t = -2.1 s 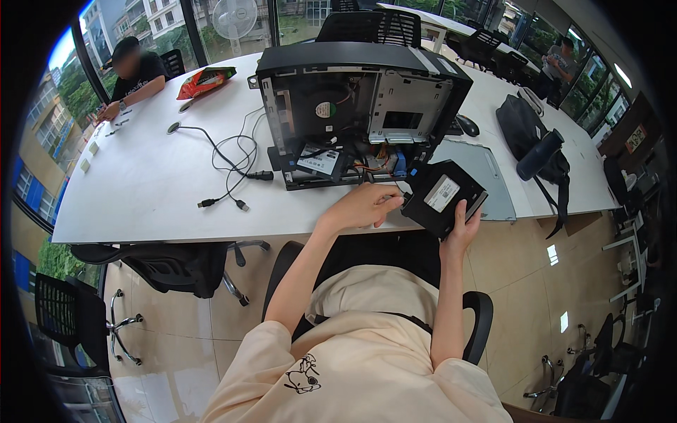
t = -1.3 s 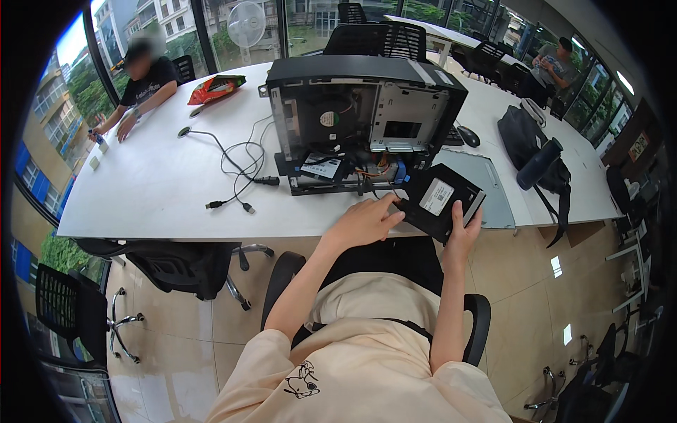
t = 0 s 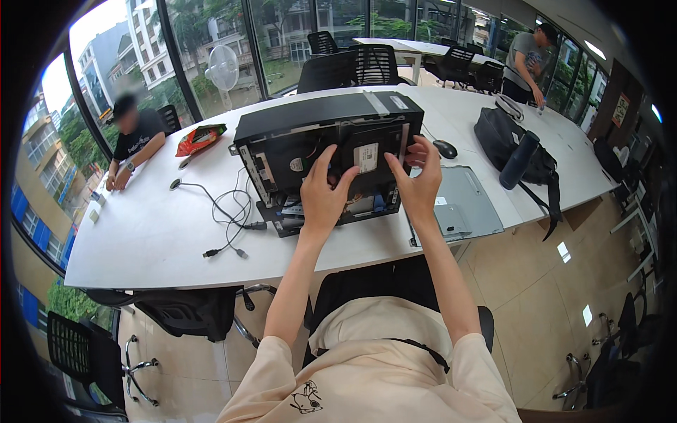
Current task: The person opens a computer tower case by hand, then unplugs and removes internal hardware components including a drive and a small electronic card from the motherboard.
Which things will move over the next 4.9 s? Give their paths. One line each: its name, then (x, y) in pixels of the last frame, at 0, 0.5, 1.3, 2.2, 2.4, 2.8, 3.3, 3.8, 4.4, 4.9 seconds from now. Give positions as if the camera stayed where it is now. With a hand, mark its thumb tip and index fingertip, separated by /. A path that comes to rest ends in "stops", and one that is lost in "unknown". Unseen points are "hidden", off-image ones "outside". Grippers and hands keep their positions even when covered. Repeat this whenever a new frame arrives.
left hand: (356, 170)/(333, 148) (356, 168)/(330, 145) (351, 172)/(325, 149) (335, 156)/(326, 160) (332, 157)/(324, 160) (334, 154)/(325, 159) (334, 157)/(326, 159) (335, 156)/(328, 159) (332, 155)/(327, 156) (338, 150)/(331, 147)
right hand: (386, 159)/(410, 140) (378, 158)/(401, 131) (375, 165)/(402, 132) (378, 158)/(399, 132) (376, 160)/(397, 133) (379, 157)/(400, 130) (382, 153)/(401, 132) (386, 152)/(402, 132) (381, 157)/(399, 135) (381, 154)/(398, 137)

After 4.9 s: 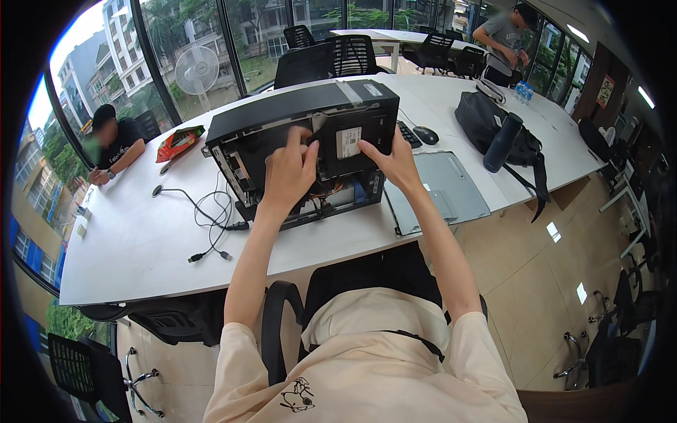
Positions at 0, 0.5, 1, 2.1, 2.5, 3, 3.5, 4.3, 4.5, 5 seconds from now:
black slim optical drive with white label: (353, 143) (352, 143) (348, 158) (326, 178) (327, 179) (328, 178) (331, 176) (322, 178) (327, 177) (334, 176)
left hand: (314, 143)/(307, 140) (310, 145)/(304, 147) (305, 159)/(297, 155) (273, 171)/(271, 167) (276, 170)/(273, 162) (283, 165)/(279, 167) (287, 170)/(283, 174) (276, 170)/(274, 171) (282, 168)/(280, 169) (289, 168)/(288, 165)
right hand: (359, 145)/(376, 125) (353, 153)/(375, 126) (354, 182)/(393, 132) (355, 215)/(382, 156) (356, 221)/(381, 157) (337, 200)/(386, 155) (343, 197)/(386, 155) (338, 211)/(387, 156) stops

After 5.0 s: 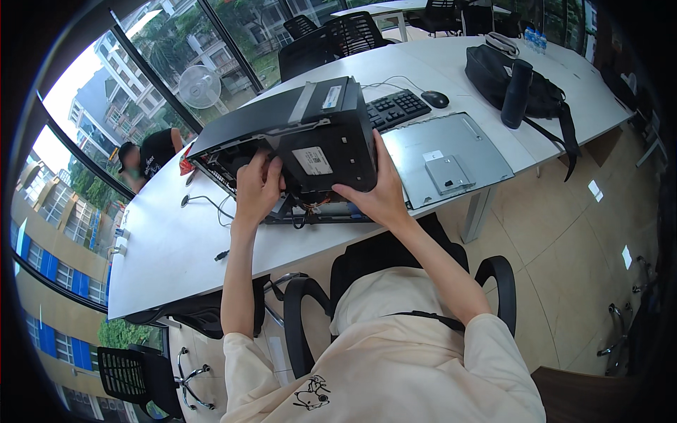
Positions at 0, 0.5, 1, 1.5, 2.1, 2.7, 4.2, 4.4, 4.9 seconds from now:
black slim optical drive with white label: (320, 160) (333, 131) (335, 113) stops
black computer tower case: (290, 151) (297, 142) (296, 134) stops
small Lexar SSD: hidden hidden (287, 190) (297, 186) (310, 196) (299, 187) (297, 184) (291, 184) (289, 186)
left hand: (279, 160)/(280, 157) (290, 158)/(288, 142) (262, 205)/(242, 197) (281, 205)/(261, 195) (275, 203)/(259, 192) (292, 204)/(260, 194) (292, 198)/(261, 198) (288, 199)/(263, 200) (284, 198)/(262, 199)
right hand: (337, 189)/(377, 131) (346, 161)/(378, 115) (326, 208)/(329, 197) (308, 191)/(308, 194) (331, 190)/(329, 189) (316, 192)/(317, 188) (310, 165)/(308, 188) (301, 167)/(304, 191) (286, 183)/(289, 201)

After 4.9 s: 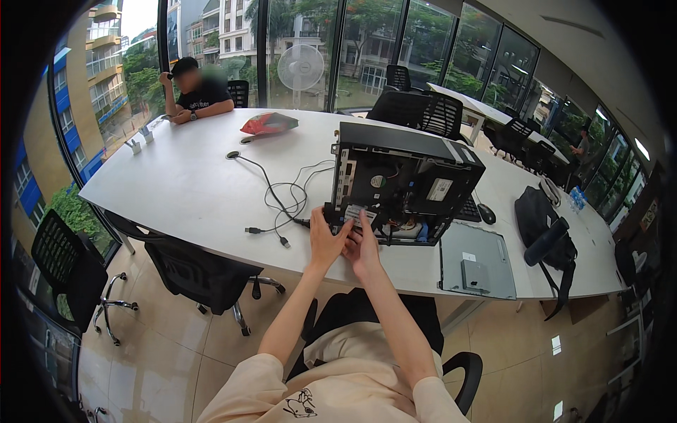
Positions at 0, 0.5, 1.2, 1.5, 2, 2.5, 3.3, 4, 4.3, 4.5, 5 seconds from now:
small Lexar SSD: (360, 216) (361, 217) (363, 233) (372, 227) (370, 220) (362, 217) stops
left hand: (350, 222)/(328, 210) (352, 221)/(329, 209) (345, 220)/(327, 207) (347, 221)/(328, 208) (347, 221)/(327, 207) (355, 225)/(328, 203) (357, 216)/(329, 207) (357, 202)/(331, 200) stops
right hand: (362, 212)/(350, 226) (372, 228)/(370, 232) (365, 253)/(369, 238) (382, 244)/(385, 224) (395, 232)/(386, 221) (382, 208)/(373, 215) (386, 211)/(379, 218) (381, 206)/(375, 222) (380, 209)/(374, 227) (370, 231)/(367, 242) (470, 287)/(480, 270)

